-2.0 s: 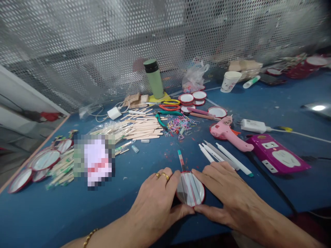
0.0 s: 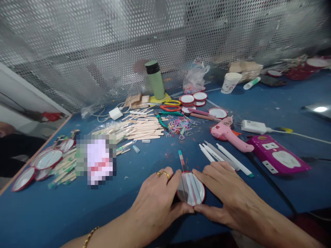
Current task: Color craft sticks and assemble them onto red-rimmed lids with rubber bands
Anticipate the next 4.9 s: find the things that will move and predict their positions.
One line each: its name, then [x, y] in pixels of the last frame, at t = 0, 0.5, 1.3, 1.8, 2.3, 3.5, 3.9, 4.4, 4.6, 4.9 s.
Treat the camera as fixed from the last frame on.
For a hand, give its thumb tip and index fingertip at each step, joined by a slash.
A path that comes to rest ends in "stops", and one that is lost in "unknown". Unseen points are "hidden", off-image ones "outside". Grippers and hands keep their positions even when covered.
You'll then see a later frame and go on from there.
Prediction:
left hand: [192, 208]/[183, 176] [191, 208]/[183, 176] [192, 209]/[182, 180] [193, 210]/[183, 177] [194, 214]/[181, 180] [195, 214]/[182, 181] [195, 215]/[181, 180] [197, 214]/[183, 180] stops

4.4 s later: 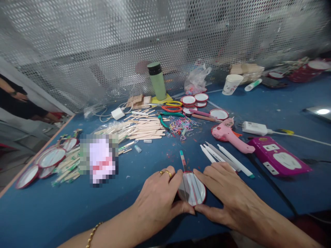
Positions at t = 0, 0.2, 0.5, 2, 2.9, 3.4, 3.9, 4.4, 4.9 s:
small thin wooden stick: hidden hidden hidden hidden hidden [145, 164] [162, 170] [173, 165] [167, 152]
left hand: [198, 213]/[184, 180] [197, 213]/[184, 180] [196, 211]/[184, 181] [177, 201]/[174, 185] [125, 151]/[129, 153] [148, 167]/[145, 164] [166, 177]/[162, 169] [169, 167]/[167, 167] [161, 153]/[166, 155]
right hand: [196, 201]/[192, 180] [196, 200]/[193, 180] [196, 200]/[192, 179] [190, 144]/[194, 151] [160, 126]/[163, 123] [157, 172]/[157, 176] [164, 180]/[173, 181] [177, 168]/[183, 172] [225, 179]/[223, 188]

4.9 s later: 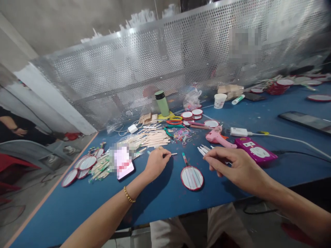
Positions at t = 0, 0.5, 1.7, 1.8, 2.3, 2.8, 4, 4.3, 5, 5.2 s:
small thin wooden stick: [173, 154] [169, 154] [174, 162] [174, 162] [172, 157] [169, 154] stops
pink hot glue gun: [218, 138] [218, 138] [216, 138] [216, 138] [223, 134] [203, 137] [199, 159] [198, 159] [199, 160] [197, 159]
left hand: [168, 155]/[172, 157] [165, 154]/[167, 157] [169, 163]/[171, 166] [169, 164]/[171, 166] [167, 159]/[170, 161] [163, 156]/[166, 158] [162, 158]/[165, 158] stops
right hand: [207, 159]/[208, 166] [254, 143]/[250, 149] [219, 142]/[225, 143] [220, 141]/[226, 143] [219, 142]/[216, 148] [196, 144]/[198, 154] [191, 167]/[185, 159] [190, 167]/[183, 159] [193, 168]/[189, 161] [190, 168]/[183, 161]

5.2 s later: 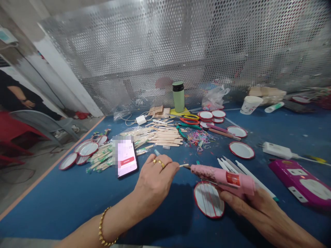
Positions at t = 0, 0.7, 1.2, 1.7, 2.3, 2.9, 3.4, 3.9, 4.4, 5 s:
red-rimmed lid with colored craft stick neck: [209, 200] [209, 200] [209, 200] [209, 200] [209, 200] [209, 200] [209, 200] [212, 208] [206, 213] [205, 214]
small thin wooden stick: [183, 165] [183, 165] [182, 164] [182, 164] [184, 167] [190, 179] [189, 176] [186, 167] stops
pink hot glue gun: [227, 180] [227, 179] [228, 179] [227, 178] [238, 157] [243, 147] [252, 153] stops
left hand: [176, 166]/[179, 166] [175, 166]/[179, 167] [172, 164]/[178, 167] [174, 166]/[178, 166] [177, 167]/[180, 169] [182, 177]/[186, 181] [182, 176]/[183, 178] [178, 168]/[180, 171] [179, 167]/[182, 171] [181, 168]/[183, 172]

